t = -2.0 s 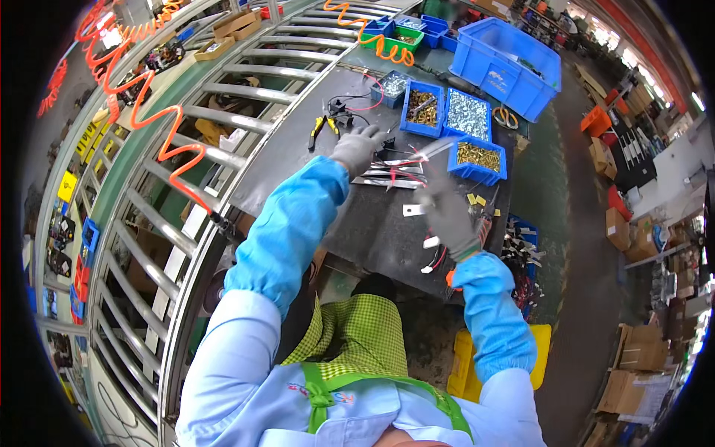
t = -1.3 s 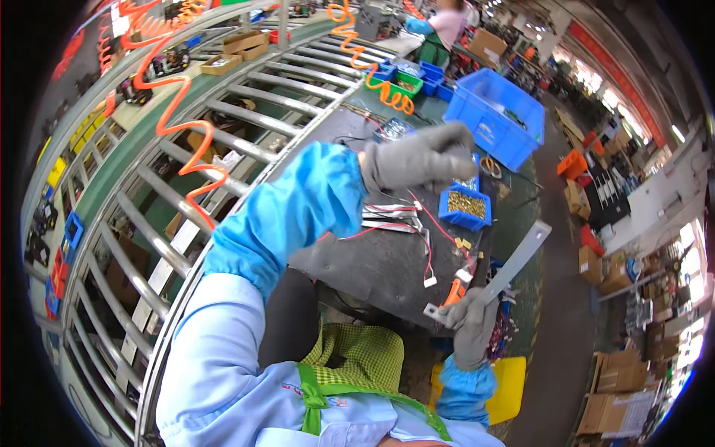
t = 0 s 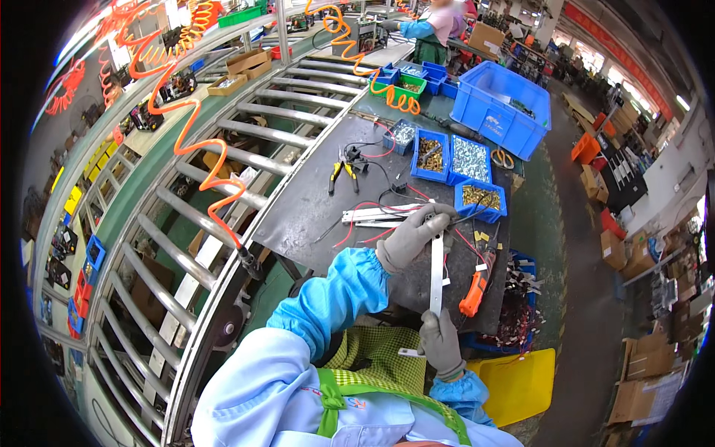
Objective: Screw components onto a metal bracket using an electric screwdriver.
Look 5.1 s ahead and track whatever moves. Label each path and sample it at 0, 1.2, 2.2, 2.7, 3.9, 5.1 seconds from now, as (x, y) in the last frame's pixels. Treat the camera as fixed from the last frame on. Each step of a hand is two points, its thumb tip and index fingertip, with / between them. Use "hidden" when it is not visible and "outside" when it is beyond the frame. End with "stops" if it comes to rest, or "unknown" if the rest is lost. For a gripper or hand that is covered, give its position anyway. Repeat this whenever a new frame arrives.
L-shaped metal bracket: (436, 285) (428, 288) (424, 289) (427, 263) (433, 270) (440, 232)
black switch with wire lead: (440, 219) (436, 232) (426, 232) (406, 211) (415, 216) (439, 236)
left hand: (447, 219)/(454, 215) (441, 227)/(445, 229) (428, 217)/(438, 229) (390, 183)/(417, 209) (412, 203)/(421, 214) (424, 231)/(450, 236)
right hand: (429, 315)/(422, 320) (421, 313)/(413, 324) (422, 324)/(415, 311) (438, 307)/(437, 295) (447, 305)/(441, 316) (483, 253)/(518, 224)

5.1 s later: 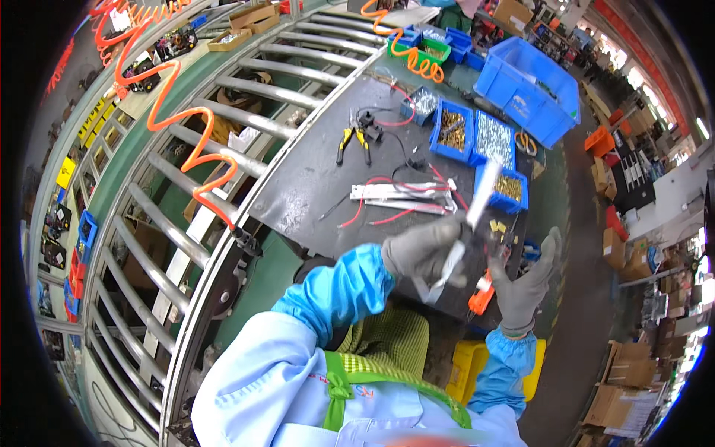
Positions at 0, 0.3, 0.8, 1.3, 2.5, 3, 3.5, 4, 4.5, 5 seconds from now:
L-shaped metal bracket: (466, 229) (462, 217) (470, 239) (471, 284) (466, 293) (435, 217) (445, 226) (443, 220) (442, 225) (453, 231)
black switch with wire lead: (465, 234) (457, 226) (464, 246) (463, 291) (456, 299) (432, 228) (437, 238) (437, 232) (436, 236) (440, 245)
small yellow insulating pad: hidden hidden hidden hidden hidden hidden hidden (496, 216) (460, 223) (451, 237)
left hand: (450, 228)/(475, 233) (438, 218)/(467, 218) (455, 240)/(473, 239) (461, 285)/(467, 288) (450, 302)/(463, 301) (427, 228)/(433, 213) (437, 244)/(446, 222) (435, 234)/(442, 224) (436, 244)/(443, 219) (439, 256)/(447, 239)
right hand: (508, 257)/(550, 235) (594, 250)/(598, 236) (593, 267)/(624, 230) (592, 109)/(597, 78) (515, 191)/(516, 185) (508, 187)/(506, 183) (493, 236)/(490, 229) (498, 217)/(499, 217) (463, 228)/(465, 220) (460, 240)/(461, 229)

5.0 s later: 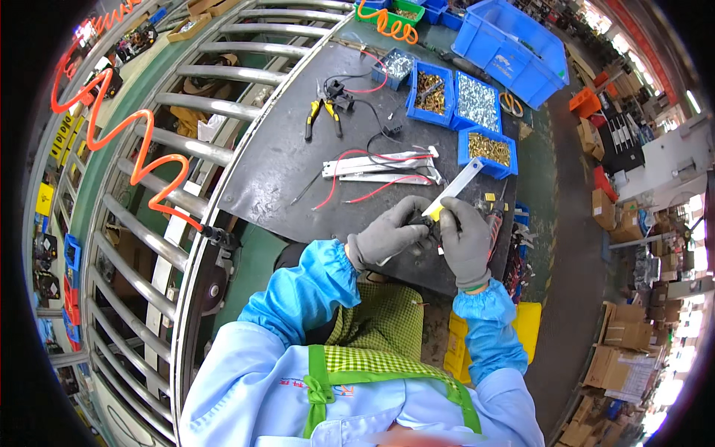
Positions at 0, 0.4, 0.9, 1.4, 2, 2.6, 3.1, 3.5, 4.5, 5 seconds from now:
L-shaped metal bracket: (438, 203) (440, 211) (447, 228) (446, 233) (438, 218) (444, 216) (427, 194) (424, 194) (441, 228) (435, 213)
black switch with wire lead: (425, 220) (424, 226) (430, 235) (428, 239) (429, 225) (434, 225) (421, 204) (417, 204) (428, 235) (426, 221)
orange electric screwdriver: (492, 235) (492, 235) (492, 235) (492, 235) (492, 235) (492, 235) (492, 235) (492, 235) (476, 261) (564, 269)
small yellow insulating pad: (436, 211) (429, 224) (436, 234) (434, 236) hidden hidden hidden hidden hidden hidden
small brass screw: hidden hidden hidden hidden hidden hidden (478, 192) (426, 208) (427, 233) (427, 218)
left hand: (425, 233)/(432, 212) (424, 236)/(430, 217) (426, 248)/(438, 232) (425, 250)/(436, 236) (430, 228)/(436, 221) (434, 231)/(440, 221) (420, 208)/(426, 202) (417, 209)/(422, 192) (421, 237)/(441, 231) (425, 224)/(433, 217)
right hand: (446, 214)/(446, 202) (436, 230)/(433, 215) (445, 240)/(440, 225) (443, 244)/(440, 229) (500, 170)/(503, 145) (492, 148)/(492, 145) (485, 193)/(482, 190) (430, 215)/(437, 208) (485, 249)/(476, 236) (548, 252)/(571, 238)

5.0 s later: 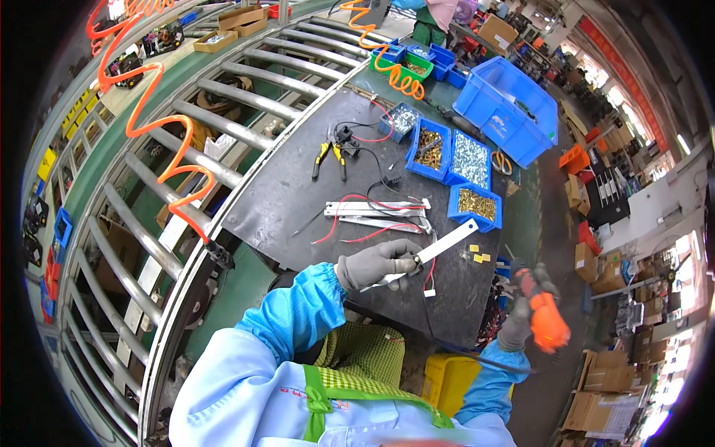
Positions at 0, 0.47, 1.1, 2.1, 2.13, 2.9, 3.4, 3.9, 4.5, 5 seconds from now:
L-shaped metal bracket: (425, 256) (420, 238) (418, 241) (416, 250) (415, 250) (406, 239) (411, 257) (410, 250) (405, 286) (402, 284)
L-shaped metal bracket: (380, 223) (380, 223) (380, 223) (380, 223) (380, 223) (380, 223) (380, 223) (380, 223) (380, 221) (400, 239)
black switch with wire lead: (416, 263) (412, 247) (410, 248) (405, 259) (405, 258) (396, 247) (399, 269) (399, 256) (395, 280) (398, 283)
orange electric screwdriver: (540, 307) (516, 325) (505, 319) (506, 297) (505, 295) (535, 323) (457, 298) (457, 302) stops
small brass screw: (417, 260) (412, 245) (411, 247) hidden hidden hidden hidden hidden hidden hidden
left hand: (415, 265)/(422, 260) (411, 252)/(415, 244) (412, 254)/(416, 244) (410, 264)/(408, 251) (410, 265)/(408, 251) (401, 247)/(402, 244) (401, 253)/(404, 266) (405, 272)/(407, 254) (401, 292)/(410, 269) (392, 169)/(388, 160)
right hand: (525, 293)/(547, 281) (506, 367)/(551, 292) (489, 361)/(534, 293) (472, 316)/(480, 270) (470, 316)/(477, 270) (489, 313)/(513, 287) (460, 290)/(445, 285) (471, 294)/(455, 279) (409, 231)/(408, 227) (430, 245)/(428, 239)

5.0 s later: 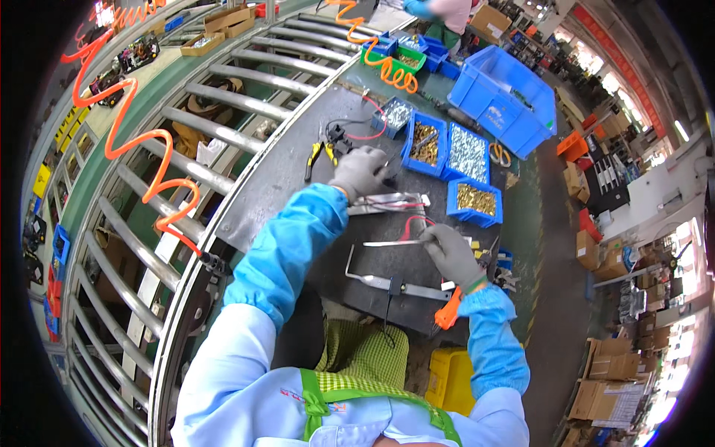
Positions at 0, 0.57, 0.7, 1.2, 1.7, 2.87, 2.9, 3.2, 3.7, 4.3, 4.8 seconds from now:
L-shaped metal bracket: (397, 242) (586, 301) (585, 323) (598, 406) (502, 311) (450, 278) (445, 274) (452, 259) (217, 203) (427, 261) (435, 278)
black switch with wire lead: (389, 179) (425, 128) (431, 87) (402, 153) (435, 202) (447, 274) (446, 265) (446, 269) (245, 261) (411, 274) (421, 293)
orange electric screwdriver: (455, 304) (455, 304) (455, 304) (455, 304) (455, 304) (455, 304) (455, 304) (455, 304) (455, 304) (455, 304) (473, 300)
left hand: (386, 169)/(382, 159) (437, 138)/(420, 125) (465, 104)/(441, 72) (412, 135)/(413, 143) (438, 183)/(447, 194) (447, 266)/(451, 256) (445, 265)/(449, 255) (446, 266)/(452, 258) (230, 224)/(239, 240) (402, 269)/(429, 261) (413, 274)/(433, 275)
right hand: (429, 247)/(426, 240) (551, 291)/(553, 269) (568, 312)/(565, 263) (597, 397)/(587, 398) (477, 328)/(466, 317) (437, 294)/(425, 292) (434, 294)/(424, 291) (432, 305)/(432, 294) (494, 250)/(496, 248) (479, 259)/(485, 244) (477, 262)/(499, 249)

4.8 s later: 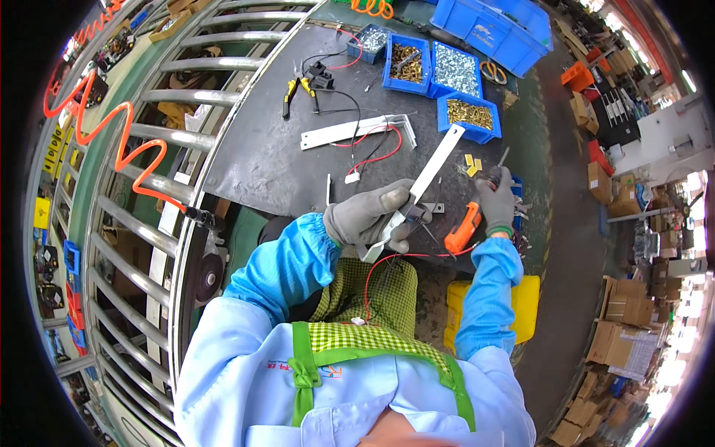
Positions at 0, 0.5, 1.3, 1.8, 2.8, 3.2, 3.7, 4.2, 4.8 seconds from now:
L-shaped metal bracket: (419, 190) (408, 180) (398, 167) (410, 174) (422, 201) (422, 202) (408, 182) (404, 170) (394, 155)
black switch with wire lead: (412, 212) (404, 199) (392, 180) (398, 192) (402, 208) (403, 208) (398, 192) (397, 182) (386, 170)
orange electric screwdriver: (471, 218) (465, 231) stops
small yellow insulating pad: (478, 164) (478, 164) (462, 144) (403, 184) (407, 205) (408, 207) hidden hidden hidden
left hand: (399, 190)/(425, 192) (394, 180)/(408, 197) (392, 190)/(399, 162) (398, 201)/(408, 181) (399, 220)/(412, 203) (405, 219)/(415, 205) (402, 197)/(406, 191) (399, 185)/(403, 179) (394, 178)/(392, 161)
right hand: (479, 181)/(502, 167) (480, 175)/(481, 161) (463, 152)/(466, 146) (411, 189)/(411, 178) (417, 213)/(411, 195) (421, 215)/(414, 197) (461, 155)/(463, 114) (472, 110)/(474, 110) (407, 170)/(412, 149)

